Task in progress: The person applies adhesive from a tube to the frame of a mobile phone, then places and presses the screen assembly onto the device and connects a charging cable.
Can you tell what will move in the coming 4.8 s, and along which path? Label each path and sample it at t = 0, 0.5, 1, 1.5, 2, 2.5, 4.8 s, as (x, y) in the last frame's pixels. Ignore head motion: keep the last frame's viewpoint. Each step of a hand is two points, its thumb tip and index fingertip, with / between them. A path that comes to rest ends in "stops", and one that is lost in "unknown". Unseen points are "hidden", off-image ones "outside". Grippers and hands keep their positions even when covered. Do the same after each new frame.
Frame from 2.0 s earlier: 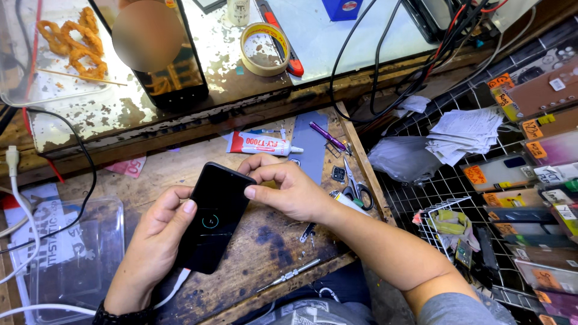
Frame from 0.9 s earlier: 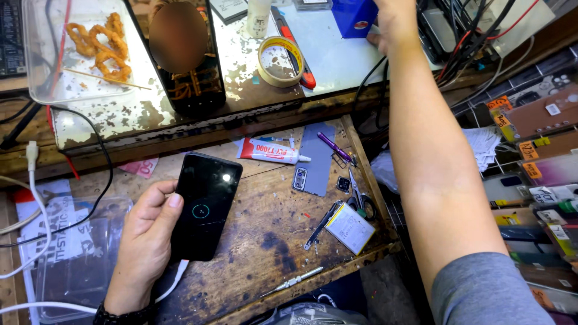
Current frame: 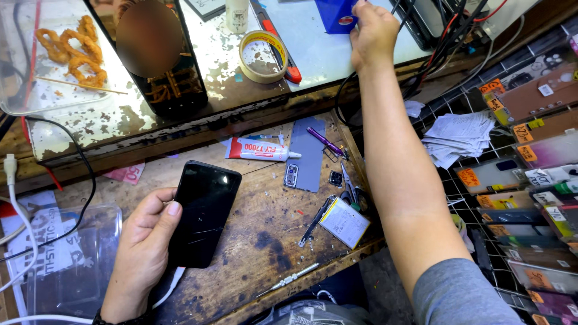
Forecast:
black smartphone: (204, 214) (201, 214) (202, 215) (205, 217) (204, 216) (201, 232) (202, 217)
white charging cable: (170, 291) (163, 299) (166, 300) (165, 302) (168, 302) (158, 323) (173, 295)
left hand: (176, 204)/(190, 193) (173, 206)/(186, 195) (176, 204)/(189, 194) (182, 206)/(194, 196) (177, 205)/(190, 195) (183, 208)/(200, 205) (174, 204)/(187, 193)
right hand: (362, 4)/(362, 10) (334, 29)/(331, 35) (227, 238)/(231, 239) (223, 230)/(231, 233) (222, 244)/(234, 231) (223, 249)/(220, 246) unknown

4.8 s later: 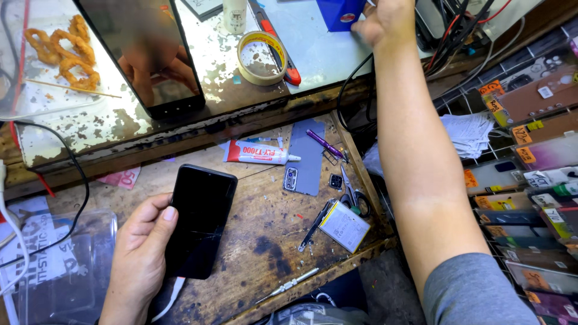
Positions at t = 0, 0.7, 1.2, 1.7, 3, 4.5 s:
black smartphone: (201, 221) (203, 220) (198, 220) (201, 219) (202, 231) (216, 259)
white charging cable: (171, 302) (171, 305) (166, 312) (167, 314) outside outside
left hand: (172, 209)/(185, 197) (174, 210)/(187, 198) (170, 208)/(183, 198) (175, 207)/(187, 196) (177, 209)/(194, 203) (159, 235)/(164, 225)

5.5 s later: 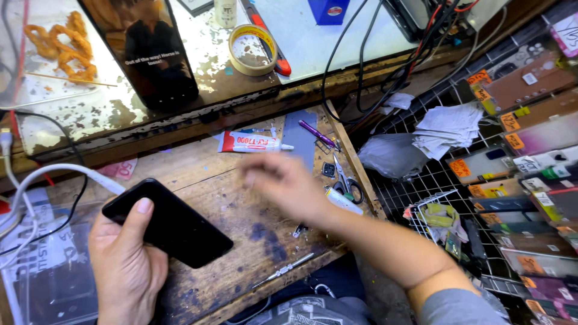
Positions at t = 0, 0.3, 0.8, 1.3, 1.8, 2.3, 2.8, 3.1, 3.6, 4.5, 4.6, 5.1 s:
black smartphone: (170, 223) (170, 228) (173, 230) (173, 229) (171, 230) (171, 233) (172, 236) (173, 236) (172, 236) (187, 256) (186, 255) (188, 248)
white charging cable: (56, 167) (58, 169) (62, 170) (69, 170) (65, 170) (60, 173) (58, 179) (59, 178) (60, 179) (81, 183) (84, 181) (87, 178)
left hand: (144, 204)/(138, 197) (146, 208)/(140, 199) (152, 209)/(145, 198) (151, 210)/(144, 201) (148, 209)/(141, 200) (151, 208)/(146, 201) (157, 209)/(148, 200) (158, 208)/(151, 201) (157, 208)/(151, 202) (156, 214)/(169, 206) (157, 213)/(169, 206) (159, 210)/(169, 195)
right hand: (252, 181)/(246, 170) (327, 20)/(336, 10) outside unknown

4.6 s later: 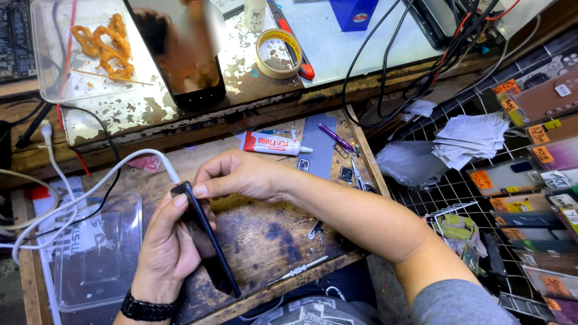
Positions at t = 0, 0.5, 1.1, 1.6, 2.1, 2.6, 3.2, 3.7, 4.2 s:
black smartphone: (207, 239) (208, 233) (207, 222) (214, 215) (211, 214) (202, 227) (202, 229) (203, 227) (202, 223)
white charging cable: (119, 163) (122, 161) (105, 158) (115, 156) (111, 154) (104, 154) (117, 149) (113, 149) (117, 143)
left hand: (182, 198)/(193, 192) (183, 195)/(193, 182) (185, 191)/(180, 179) (187, 193)/(187, 176) (188, 191)/(190, 176) (166, 193)/(189, 178) (168, 196)/(191, 180) (169, 196)/(187, 179) (170, 191)/(188, 179)
right hand: (199, 194)/(197, 196) (205, 181)/(203, 180) (195, 195)/(200, 198) (204, 184)/(202, 181) (199, 187)/(207, 190) (355, 22)/(351, 18) outside outside outside

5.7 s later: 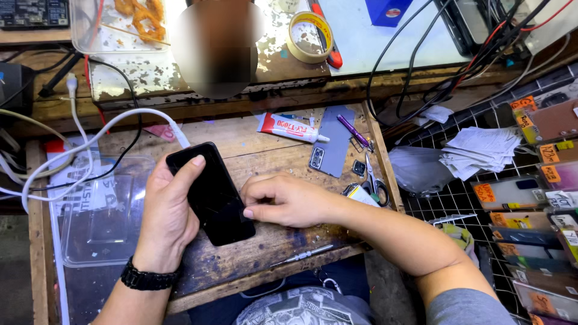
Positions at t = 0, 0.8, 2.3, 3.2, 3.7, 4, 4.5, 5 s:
black smartphone: (211, 193) (211, 197) (212, 203) (210, 185) (217, 168) (211, 167) (203, 164) (202, 165)
white charging cable: (119, 116) (126, 124) (132, 120) (114, 111) (120, 97) (111, 94) (105, 89) (108, 90)
left hand: (197, 159)/(193, 154) (206, 163)/(201, 155) (192, 160)/(201, 153) (188, 152)/(187, 145) (205, 161)/(194, 135) (202, 162)/(192, 130) (190, 158)/(182, 129) (188, 160)/(181, 127)
right hand: (245, 216)/(256, 212) (235, 198)/(248, 197) (229, 205)/(225, 206) (231, 195)/(224, 167) (238, 169)/(235, 151) (354, 46)/(347, 43) outside outside

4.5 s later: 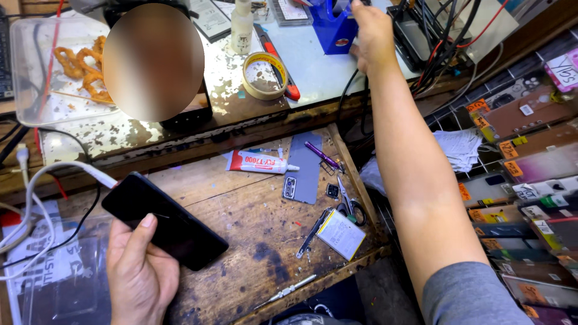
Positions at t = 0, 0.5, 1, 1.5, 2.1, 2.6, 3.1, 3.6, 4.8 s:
black smartphone: (165, 221) (164, 222) (166, 224) (168, 224) (162, 226) (163, 232) (166, 233) (166, 238) (166, 248)
white charging cable: (50, 167) (54, 167) (56, 169) (56, 170) (54, 174) (58, 176) (59, 178) (61, 182) (71, 179)
left hand: (150, 218)/(139, 190) (148, 220)/(139, 187) (148, 222)/(140, 187) (152, 220)/(145, 193) (158, 216)/(143, 197) (166, 219)/(149, 199) (166, 218)/(149, 201) (154, 215)/(152, 205) (129, 213)/(167, 213)
right hand: (358, 5)/(353, 11) (350, 4)/(350, 7) (360, 20)/(357, 25) (352, 32)/(351, 38) (235, 240)/(247, 233) (214, 262)/(228, 252) (214, 258)/(232, 245) (218, 270)/(231, 252) (199, 290)/(201, 288)

